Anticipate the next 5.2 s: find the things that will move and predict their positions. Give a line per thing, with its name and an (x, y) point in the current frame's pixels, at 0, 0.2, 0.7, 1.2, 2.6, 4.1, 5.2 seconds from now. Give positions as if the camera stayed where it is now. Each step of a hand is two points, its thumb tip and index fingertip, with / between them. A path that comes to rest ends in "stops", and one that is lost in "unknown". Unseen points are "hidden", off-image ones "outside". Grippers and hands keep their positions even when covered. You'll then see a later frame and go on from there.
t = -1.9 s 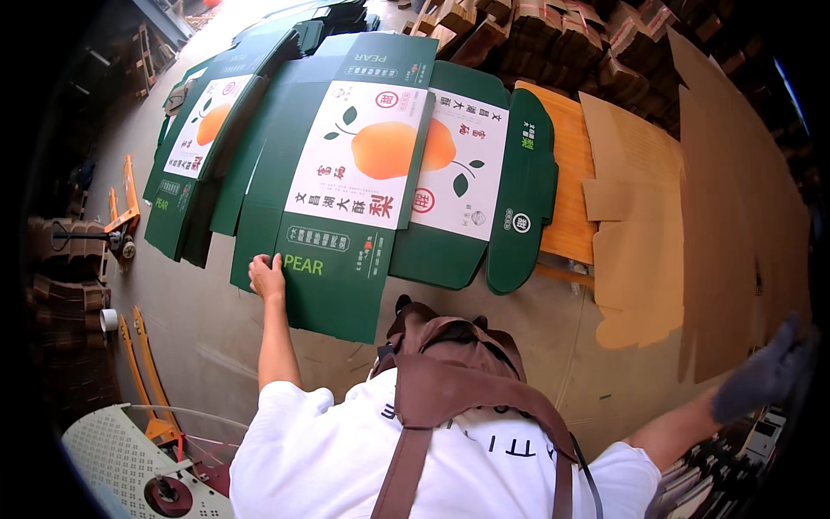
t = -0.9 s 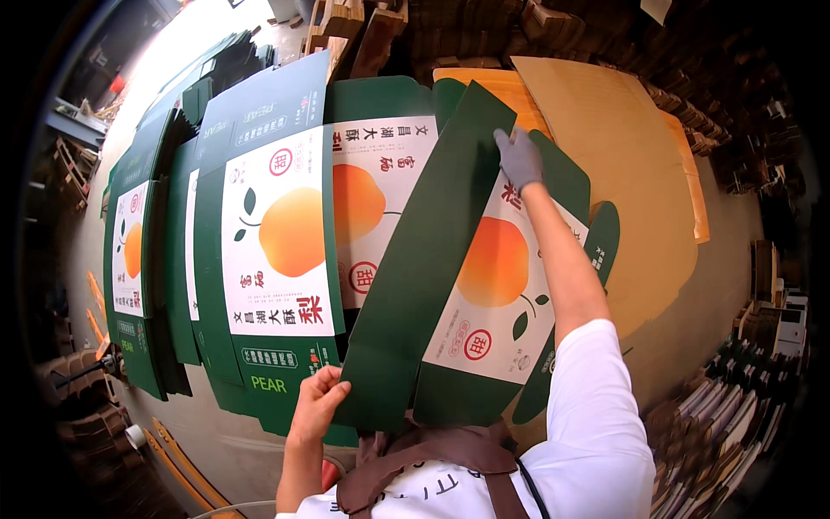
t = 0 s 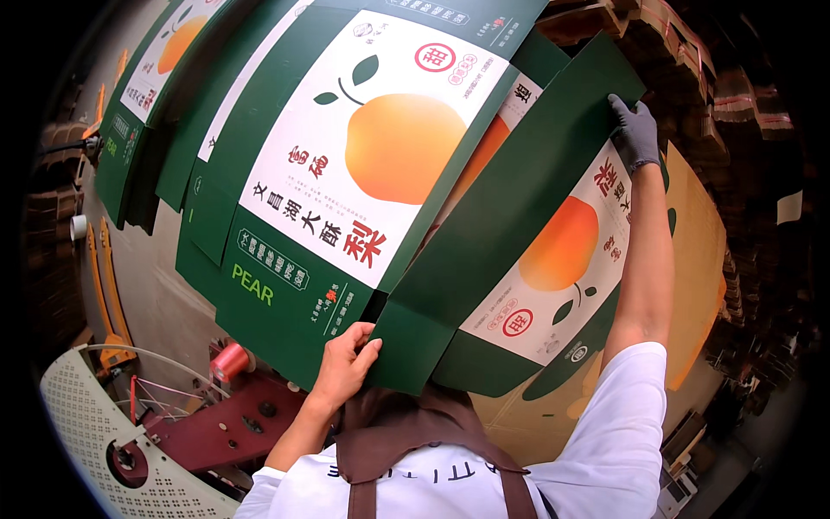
green pear box sheet with rounded flap: (551, 259) (551, 247) (541, 235) (540, 245) (558, 257) (540, 242) (538, 239)
left hand: (378, 343)/(380, 335) (376, 345)/(376, 335) (377, 337)/(368, 314) (378, 330)/(378, 295) (376, 324)/(385, 295) (368, 329)/(380, 296) (367, 330)/(379, 297)
right hand: (610, 95)/(617, 98) (599, 74)/(604, 82) (569, 78)/(576, 81) (572, 92)/(576, 95) (610, 102)/(599, 80) (572, 92)/(580, 100) (574, 88)/(580, 89)

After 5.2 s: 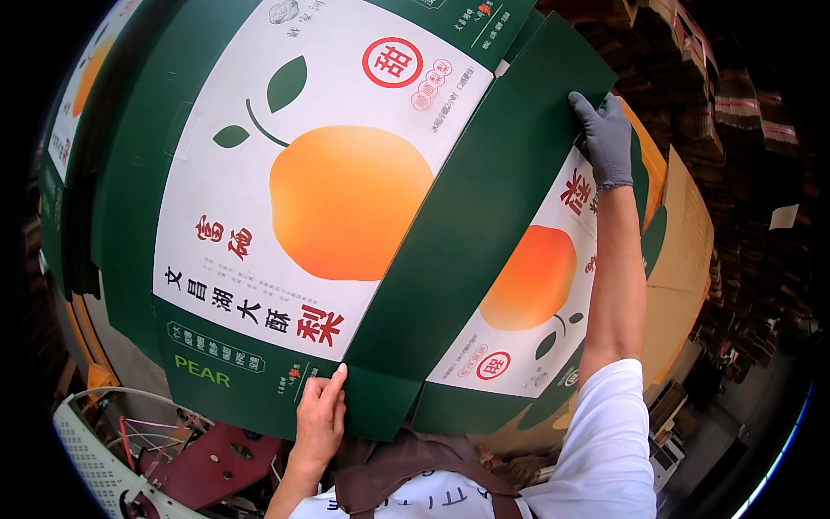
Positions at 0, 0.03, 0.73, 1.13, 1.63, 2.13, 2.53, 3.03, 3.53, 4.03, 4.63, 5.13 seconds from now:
green box sheet printed PEAR: (84, 91) (84, 91) (84, 91) (84, 91) (84, 91) (84, 91) (84, 91) (84, 91) (84, 91) (84, 91) (73, 110) (53, 167)
left hand: (338, 399)/(344, 368) (338, 399)/(344, 368) (339, 399)/(345, 369) (339, 400)/(345, 370) (340, 396)/(346, 368) (344, 399)/(350, 369) (348, 393)/(353, 365) (339, 375)/(337, 356) (104, 281)/(90, 279) (92, 247)/(64, 237) (86, 290)/(76, 268) (144, 467)/(121, 447)
right hand: (577, 94)/(582, 93) (578, 94)/(583, 92) (573, 93)/(577, 90) (571, 95)/(577, 94) (508, 114)/(524, 89) (464, 52)/(485, 24) (432, 67)/(461, 28) (287, 298)/(286, 254) (305, 308)/(312, 256) (314, 305)/(326, 253) (312, 303)/(317, 256) (49, 208)/(61, 189)

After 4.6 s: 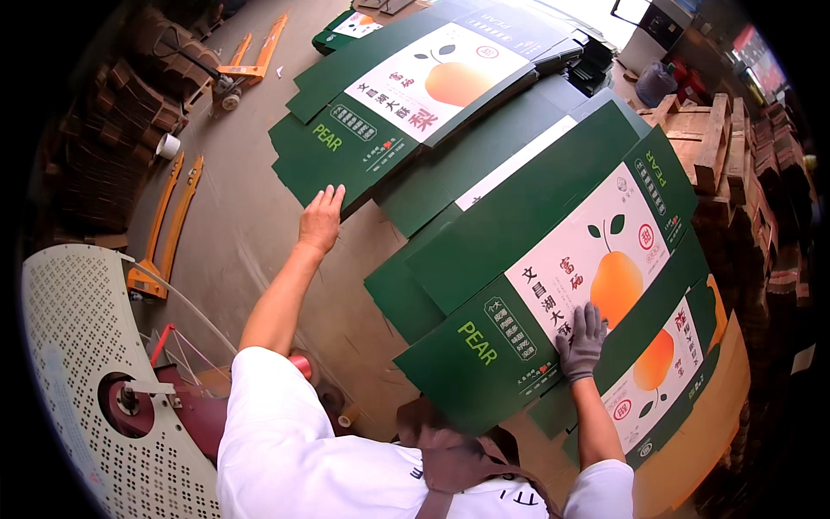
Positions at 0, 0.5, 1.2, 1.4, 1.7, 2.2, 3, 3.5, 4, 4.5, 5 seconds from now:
green box sheet printed PEAR: (434, 80) (488, 126) (629, 273) (629, 270) (629, 270) (629, 270) (629, 270) (629, 270) (629, 270) (629, 270) (602, 265)
green pear box sheet with rounded flap: (707, 415) (707, 415) (707, 415) (707, 415) (672, 448) (692, 498) (673, 418) (629, 406) (633, 414) (648, 388) (642, 396)
left hand: (335, 210)/(343, 186) (369, 386)/(384, 352) (511, 426)/(533, 407) (513, 427)/(538, 408) (609, 455)/(623, 448) (665, 465)/(658, 464) (690, 252)/(705, 277) (559, 388)/(564, 385) (555, 447)/(552, 446) (578, 395)/(575, 393) (551, 357)/(557, 322)
right hand: (561, 335)/(582, 310) (528, 164)/(519, 159) (637, 356)/(639, 351) (647, 460)/(649, 463) (602, 504)/(593, 505) outside outside (684, 429)/(686, 428) (696, 321)/(692, 336) (710, 285)/(710, 295) (717, 291)/(721, 289)

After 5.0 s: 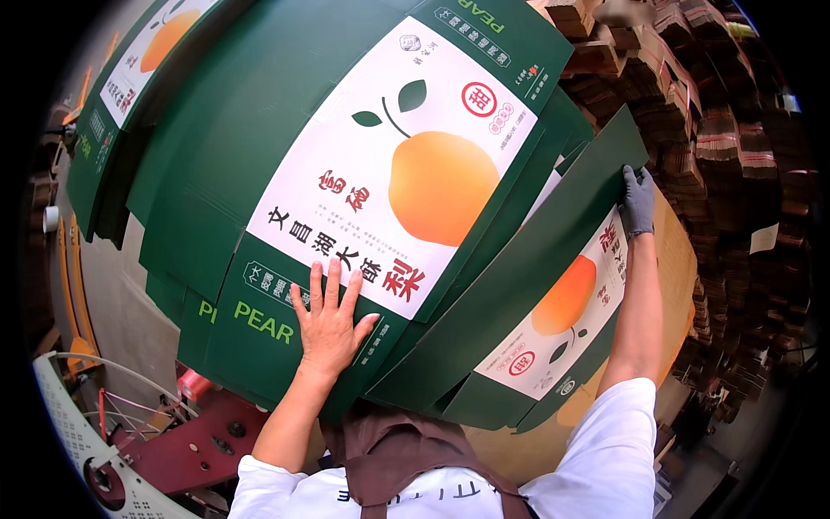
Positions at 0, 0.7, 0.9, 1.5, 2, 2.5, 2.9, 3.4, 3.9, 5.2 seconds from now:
green pear box sheet with rounded flap: (558, 309) (556, 313) (556, 317) (551, 316) (559, 309) (569, 298) (571, 296) (573, 299) (551, 298) (542, 291)
left hand: (371, 320)/(356, 276) (347, 308)/(324, 265) (347, 303)/(320, 263) (348, 302)/(321, 263) (426, 375)/(414, 361) (407, 366)/(408, 348) (400, 365)/(407, 341) (401, 364)/(408, 339) (399, 369)/(403, 343) (394, 367)/(397, 348)
right hand: (627, 167)/(632, 163) (629, 178)/(634, 171) (636, 190)/(641, 185) (631, 200)/(639, 196) (612, 158)/(610, 156) (601, 138)/(599, 139) (602, 140)/(602, 145) (605, 141)/(602, 143) (590, 139)/(592, 138) (572, 140)/(599, 134)

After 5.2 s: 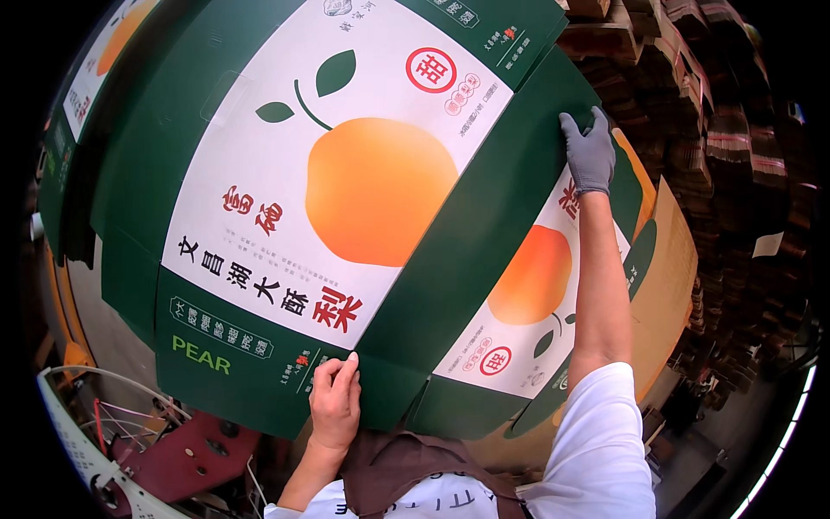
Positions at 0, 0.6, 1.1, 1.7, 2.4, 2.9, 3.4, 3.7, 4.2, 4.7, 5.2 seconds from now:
left hand: (354, 375)/(355, 356) (352, 375)/(354, 357) (353, 376)/(353, 358) (352, 377)/(352, 359) (352, 376)/(353, 359) (357, 225)/(387, 187) (444, 150)/(457, 109) (451, 170)/(459, 109) (449, 177)/(457, 109) (449, 170)/(457, 105) (444, 127)/(443, 95)
right hand: (566, 116)/(598, 111) (580, 116)/(617, 117) (616, 125)/(609, 129) (629, 130)/(614, 132) (619, 125)/(608, 129) (608, 122)/(598, 125) (607, 122)/(594, 125) (605, 120)/(594, 121) (601, 117)/(590, 118) (502, 64)/(530, 42) (444, 83)/(469, 52)

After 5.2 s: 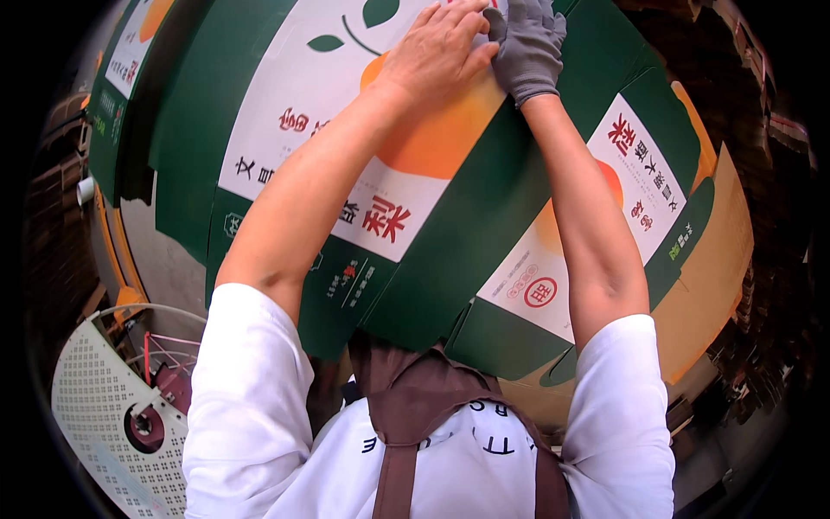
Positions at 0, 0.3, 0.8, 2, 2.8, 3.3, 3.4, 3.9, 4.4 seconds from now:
green box sheet printed PEAR: (143, 29) hidden hidden hidden (568, 483) (704, 466) stops
green pear box sheet with rounded flap: (711, 266) (711, 266) (711, 266) (711, 266) (711, 266) (644, 252) (646, 263) (661, 310) (808, 253)
left hand: (489, 53)/(487, 25) (405, 57)/(402, 30) (359, 121)/(354, 80) (149, 318)/(135, 294) (371, 331)/(385, 313) (596, 346)/(615, 339) (622, 332)/(640, 323) (643, 323)/(658, 304) unknown
right hand: (489, 15)/outside (456, 58)/(481, 23) (427, 137)/(451, 93) (151, 98)/(198, 84) (476, 212)/(490, 196) (622, 376)/(622, 384) (623, 380)/(620, 385) (661, 428)/(662, 422) outside

